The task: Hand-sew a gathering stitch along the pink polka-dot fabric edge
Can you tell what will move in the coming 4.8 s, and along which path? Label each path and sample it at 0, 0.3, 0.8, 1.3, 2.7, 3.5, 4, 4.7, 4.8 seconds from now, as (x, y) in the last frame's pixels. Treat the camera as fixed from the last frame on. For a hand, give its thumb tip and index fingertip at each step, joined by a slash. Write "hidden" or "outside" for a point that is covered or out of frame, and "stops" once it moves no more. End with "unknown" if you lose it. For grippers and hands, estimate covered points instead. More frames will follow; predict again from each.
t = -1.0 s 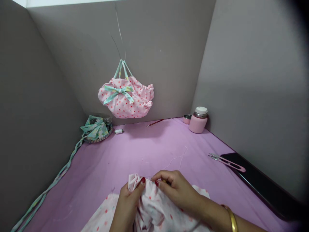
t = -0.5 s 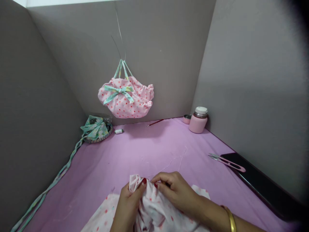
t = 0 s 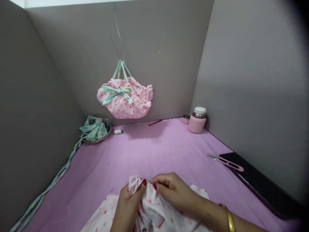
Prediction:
left hand: (147, 183)/(145, 190) (147, 182)/(144, 190) (148, 181)/(144, 189) (146, 182)/(143, 189) (147, 185)/(144, 191) (148, 191)/(148, 199) (147, 186)/(143, 193) (148, 184)/(144, 189) (149, 184)/(144, 189)
right hand: (154, 188)/(144, 187) (155, 186)/(145, 186) (155, 185)/(147, 187) (153, 186)/(144, 186) (155, 185)/(149, 189) (155, 187)/(149, 191) (153, 186)/(150, 191) (152, 187)/(146, 188) (153, 188)/(145, 188)

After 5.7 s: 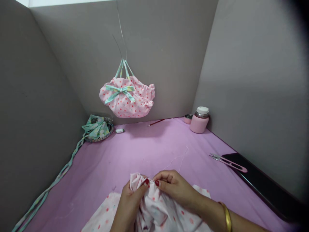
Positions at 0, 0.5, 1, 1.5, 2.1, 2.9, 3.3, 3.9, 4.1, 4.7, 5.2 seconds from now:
left hand: (150, 182)/(148, 185) (149, 185)/(146, 188) (147, 183)/(144, 189) (148, 182)/(146, 188) (152, 183)/(150, 189) (149, 182)/(147, 187) (149, 185)/(147, 189) (148, 182)/(145, 190) (149, 181)/(147, 189) (153, 185)/(152, 188) (151, 179)/(151, 188)
right hand: (154, 183)/(151, 186) (154, 184)/(150, 186) (155, 184)/(147, 184) (153, 184)/(149, 186) (155, 186)/(153, 189) (155, 185)/(150, 188) (155, 185)/(150, 188) (156, 184)/(153, 190) (154, 183)/(151, 190) (154, 184)/(155, 191) (157, 181)/(158, 186)

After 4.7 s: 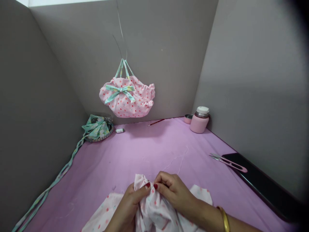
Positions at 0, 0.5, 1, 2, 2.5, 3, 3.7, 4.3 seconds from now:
pink polka-dot fabric: (156, 213) (156, 212) (156, 212) (165, 212) (163, 215) (164, 213) stops
sewing needle with thread: (153, 184) (153, 181) (154, 182) (160, 183) (159, 182) (172, 158) (166, 172) (186, 142)
left hand: (153, 185)/(153, 188) (151, 179)/(151, 188) (154, 182)/(157, 187) (160, 189)/(155, 196) (160, 191)/(155, 198) (160, 191)/(156, 200) (156, 189)/(156, 194) (156, 188)/(154, 195)
right hand: (154, 184)/(156, 191) (158, 182)/(158, 186) (154, 182)/(157, 184) (158, 178)/(162, 183) (156, 176)/(159, 180) (170, 154)/(173, 157) (162, 173)/(159, 167) (187, 142)/(187, 143)

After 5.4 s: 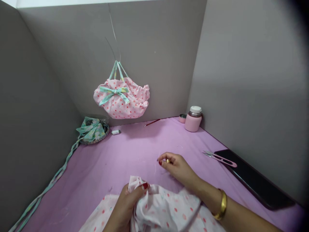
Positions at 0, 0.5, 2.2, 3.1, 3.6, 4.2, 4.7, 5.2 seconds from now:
pink polka-dot fabric: (157, 209) (153, 208) (158, 205) outside (162, 231) (158, 218) (156, 212) (155, 213)
sewing needle with thread: (157, 162) (161, 182) hidden hidden (150, 188) (155, 191) (155, 189) (154, 189)
left hand: (150, 185)/(147, 192) (139, 175)/(134, 184) (142, 177)/(143, 186) (153, 203)/(152, 201) (153, 203)/(154, 203) (146, 194)/(144, 201) (143, 191)/(136, 196) (148, 195)/(146, 198)
right hand: (159, 163)/(158, 163) (163, 193)/(168, 192) unknown

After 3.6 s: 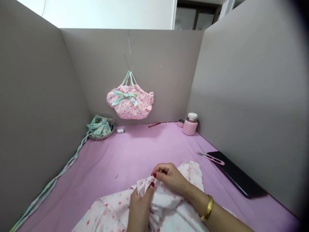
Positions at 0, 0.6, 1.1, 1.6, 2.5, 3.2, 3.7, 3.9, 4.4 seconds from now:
pink polka-dot fabric: (161, 204) (158, 196) (157, 191) (156, 192) (157, 194) (157, 194) (157, 192) (156, 192) (155, 190)
sewing needle with thread: (153, 174) (156, 177) (156, 175) (155, 176) (152, 176) (153, 175) (159, 167) (152, 168) (151, 170)
left hand: (155, 183)/(155, 186) (150, 177)/(147, 184) (147, 175)/(141, 180) (151, 178)/(149, 181) (149, 176)/(152, 176) (150, 177)/(153, 179) (148, 177)/(150, 182) (148, 175)/(150, 181) (145, 175)/(144, 185)
right hand: (153, 175)/(153, 178) (155, 181)/(157, 184) (155, 179)/(158, 183) (155, 179)/(157, 183) (152, 177)/(149, 178) (152, 175)/(154, 180) (159, 169)/(158, 171) (154, 166)/(154, 171) (152, 170)/(154, 176)

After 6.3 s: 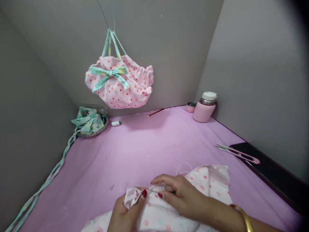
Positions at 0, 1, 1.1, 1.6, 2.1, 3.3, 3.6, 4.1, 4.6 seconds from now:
left hand: (147, 190)/(150, 191) (150, 194)/(149, 204) (150, 193)/(148, 203) (148, 191)/(147, 202) (151, 192)/(151, 202) (150, 192)/(147, 203) (148, 191)/(146, 200) (149, 193)/(148, 201) (150, 194)/(150, 202)
right hand: (161, 195)/(150, 186) (161, 196)/(150, 198) (161, 196)/(151, 198) (158, 196)/(150, 195) (158, 197)/(151, 198) (159, 197)/(148, 198) (158, 197)/(150, 197) (158, 197)/(148, 197) (157, 196)/(151, 198)

